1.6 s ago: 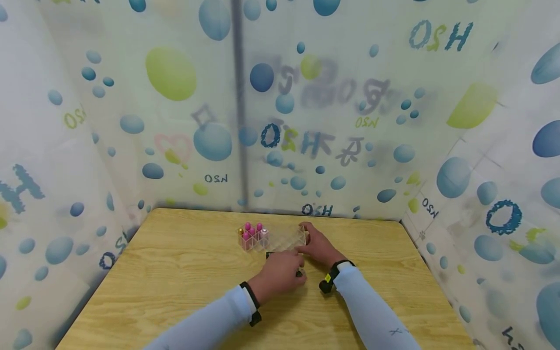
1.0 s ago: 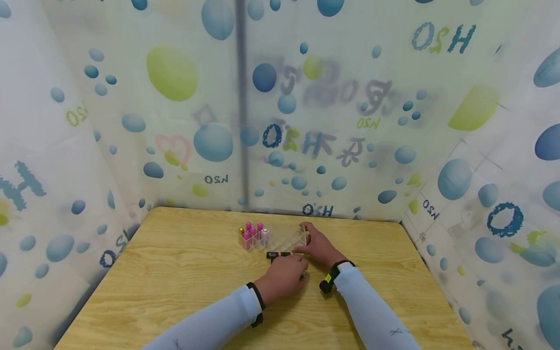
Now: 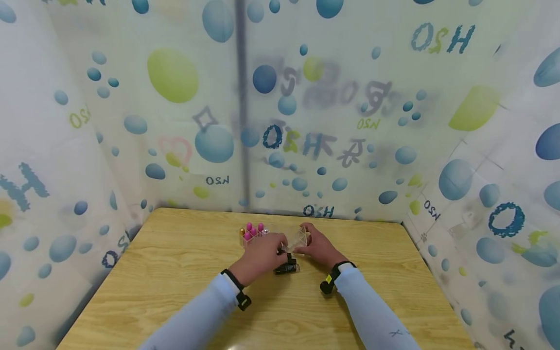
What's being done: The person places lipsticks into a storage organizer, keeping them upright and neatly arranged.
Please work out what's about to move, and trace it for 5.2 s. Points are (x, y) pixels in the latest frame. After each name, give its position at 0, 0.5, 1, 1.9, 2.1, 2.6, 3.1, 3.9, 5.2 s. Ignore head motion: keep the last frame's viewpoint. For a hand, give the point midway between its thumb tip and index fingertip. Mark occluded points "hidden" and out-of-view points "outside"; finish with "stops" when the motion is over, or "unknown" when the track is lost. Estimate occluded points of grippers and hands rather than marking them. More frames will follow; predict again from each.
dark lipstick with silver trim: (281, 251) (259, 229) (259, 236) (260, 243) stops
black lipstick with metallic end: (287, 269) (287, 269) (287, 269) (287, 269) (287, 269) (287, 269) (287, 269) (287, 269) (283, 236)
left hand: (281, 252) (257, 222) (257, 228) (256, 234) (252, 228) (246, 233) (248, 237) stops
right hand: (292, 237) (292, 237) (292, 238) (292, 238) (292, 238) (292, 238) (292, 238) (294, 267) (279, 229)

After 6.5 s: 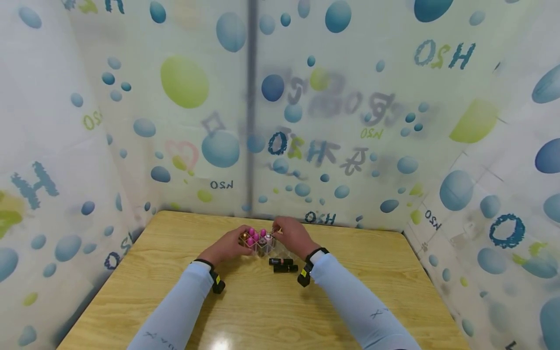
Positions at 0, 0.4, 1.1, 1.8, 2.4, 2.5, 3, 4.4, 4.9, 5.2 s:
black lipstick with gold trim: (286, 268) (286, 268) (286, 268) (286, 268) (286, 270) (285, 269) (284, 264) (279, 235) (278, 240) (278, 241)
right hand: (268, 233) (268, 233) (283, 246) (290, 268) (289, 273) (288, 273) (285, 263) (273, 236) stops

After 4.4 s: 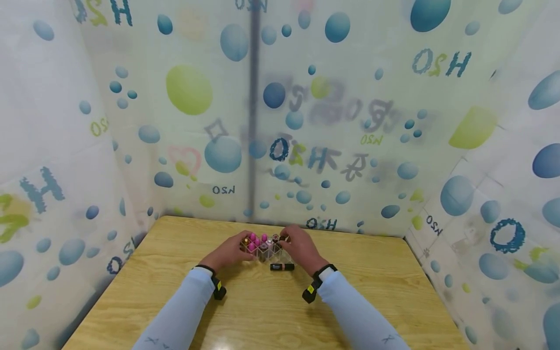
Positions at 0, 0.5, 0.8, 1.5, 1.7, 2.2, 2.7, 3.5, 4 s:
black lipstick with white label: (282, 267) (282, 267) (282, 267) (282, 267) (282, 267) (282, 268) (285, 264) (274, 246) (272, 253)
right hand: (275, 241) (274, 244) (274, 245) (286, 270) (285, 271) (285, 273) (281, 259) (270, 241) (267, 248)

